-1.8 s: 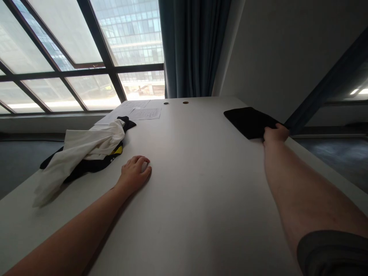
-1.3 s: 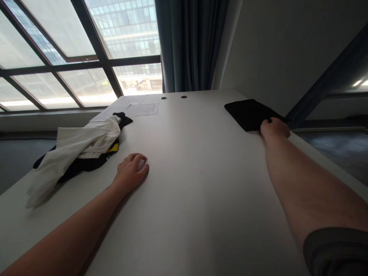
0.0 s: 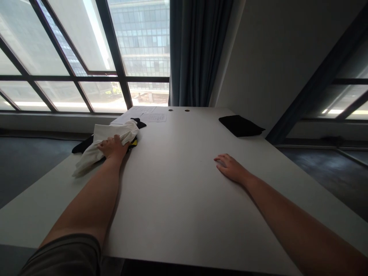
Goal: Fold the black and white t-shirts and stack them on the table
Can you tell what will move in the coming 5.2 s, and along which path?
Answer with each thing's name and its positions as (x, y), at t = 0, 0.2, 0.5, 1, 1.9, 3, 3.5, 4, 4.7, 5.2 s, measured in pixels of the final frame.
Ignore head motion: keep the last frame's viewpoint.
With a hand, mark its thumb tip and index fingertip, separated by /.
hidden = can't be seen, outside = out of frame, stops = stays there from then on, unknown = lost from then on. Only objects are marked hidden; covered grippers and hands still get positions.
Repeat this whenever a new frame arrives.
white t-shirt: (106, 142) (117, 146) (176, 154) (183, 155) (199, 169) (202, 182) (197, 177) (204, 173) (205, 172) (205, 175)
left hand: (128, 141)/(119, 139) (143, 140)/(137, 138) (186, 172)/(184, 167) (150, 160)/(153, 151) (149, 150)/(147, 152) (157, 161)/(156, 158) (166, 172)/(162, 171) (181, 198)/(186, 194) (176, 175)/(181, 164) (151, 160)/(158, 161)
right hand: (218, 165)/(214, 160) (208, 170)/(203, 166) (205, 171)/(200, 158) (212, 170)/(206, 167) (249, 150)/(251, 152) (243, 159)/(244, 160) (223, 167)/(219, 165) (222, 163)/(220, 160) (225, 169)/(222, 164) (227, 179)/(238, 181)

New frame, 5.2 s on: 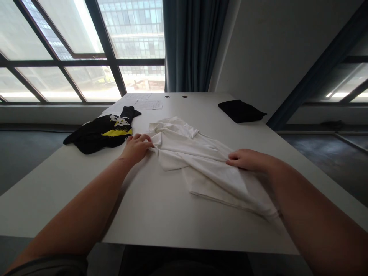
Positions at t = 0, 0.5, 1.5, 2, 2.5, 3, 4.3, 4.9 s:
white t-shirt: (201, 163) (196, 184) (187, 174) (192, 174) (193, 175) (208, 179) (207, 169) (200, 172)
left hand: (147, 149)/(153, 150) (168, 156)/(161, 139) unknown
right hand: (225, 165)/(236, 168) (209, 185)/(205, 187) (218, 147)/(224, 149) (259, 139)/(259, 139) (225, 142)/(226, 136) (237, 141)/(238, 135) (234, 138)/(236, 133) (233, 139)/(232, 134)

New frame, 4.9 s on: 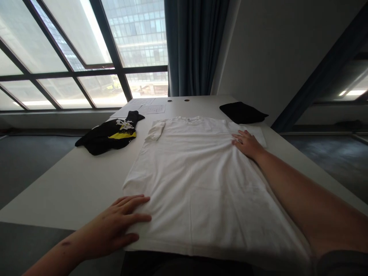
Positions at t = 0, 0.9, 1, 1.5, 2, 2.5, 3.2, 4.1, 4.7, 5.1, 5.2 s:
white t-shirt: (198, 172) (194, 174) (194, 174) (192, 174) (193, 159) (188, 172) (192, 171) (192, 170) (182, 166) stops
left hand: (134, 236)/(152, 218) (98, 248)/(118, 257) (113, 237)/(130, 236) (153, 171)/(155, 159) (159, 151)/(159, 143) (146, 175)/(150, 163) (165, 135)/(165, 132) (170, 138)/(173, 136) (168, 138)/(170, 133) (168, 137)/(166, 132) (168, 137)/(166, 131)
right hand: (233, 141)/(232, 136) (227, 155)/(222, 147) (227, 155)/(222, 147) (226, 154)/(222, 145) (219, 140)/(217, 134) (224, 160)/(218, 150) (225, 140)/(227, 134) (225, 139)/(227, 133) (176, 130)/(176, 126) (165, 126)/(167, 121) (165, 125)/(167, 120)

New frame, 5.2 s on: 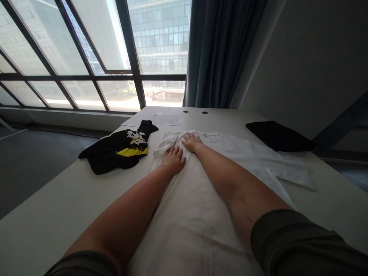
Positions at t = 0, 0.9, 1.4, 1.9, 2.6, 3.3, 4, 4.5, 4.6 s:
white t-shirt: (198, 195) (206, 194) (206, 192) (206, 195) (212, 204) (209, 204) (206, 200) (205, 196) (205, 197)
right hand: (182, 141)/(184, 135) (223, 140)/(222, 136) (222, 139)/(222, 136) (237, 144)/(238, 140) (293, 166)/(304, 168) (254, 135)/(249, 128) (237, 153)/(237, 148) (233, 146)/(237, 141) (234, 145)/(235, 139)

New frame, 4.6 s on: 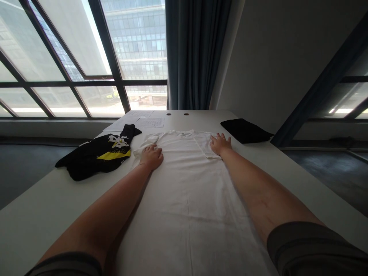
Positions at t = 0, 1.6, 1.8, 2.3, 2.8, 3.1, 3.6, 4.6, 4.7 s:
white t-shirt: (187, 190) (180, 194) (183, 193) (187, 194) (184, 191) (185, 190) (189, 189) (186, 199) (186, 199)
left hand: (162, 154)/(161, 150) (142, 130)/(138, 126) (162, 145)/(163, 139) unknown
right hand: (210, 141)/(211, 136) (213, 174)/(209, 162) (213, 174)/(209, 162) (213, 173)/(209, 161) (213, 174)/(209, 162) (213, 174)/(209, 162) (214, 170)/(209, 159) (234, 186)/(227, 172) (239, 192)/(232, 176)

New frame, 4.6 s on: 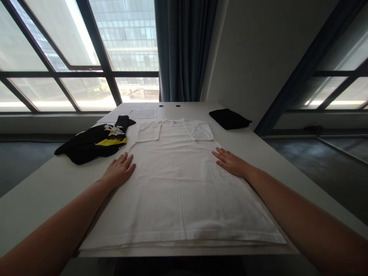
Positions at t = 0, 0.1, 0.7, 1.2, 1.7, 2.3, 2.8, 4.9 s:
white t-shirt: (177, 175) (178, 174) (175, 176) (162, 174) (173, 154) (167, 168) (181, 166) (197, 163)
left hand: (134, 165)/(132, 156) (133, 166)/(130, 157) (128, 164)/(131, 162) (121, 166)/(123, 169) (124, 181)/(128, 178) (125, 192)/(109, 193) (165, 186)/(155, 191) (253, 214)/(253, 216)
right hand: (216, 162)/(212, 152) (219, 165)/(215, 155) (208, 156)/(206, 154) (145, 140)/(146, 140) (133, 136)/(137, 129) (149, 126)/(148, 127) (166, 134)/(168, 131) unknown

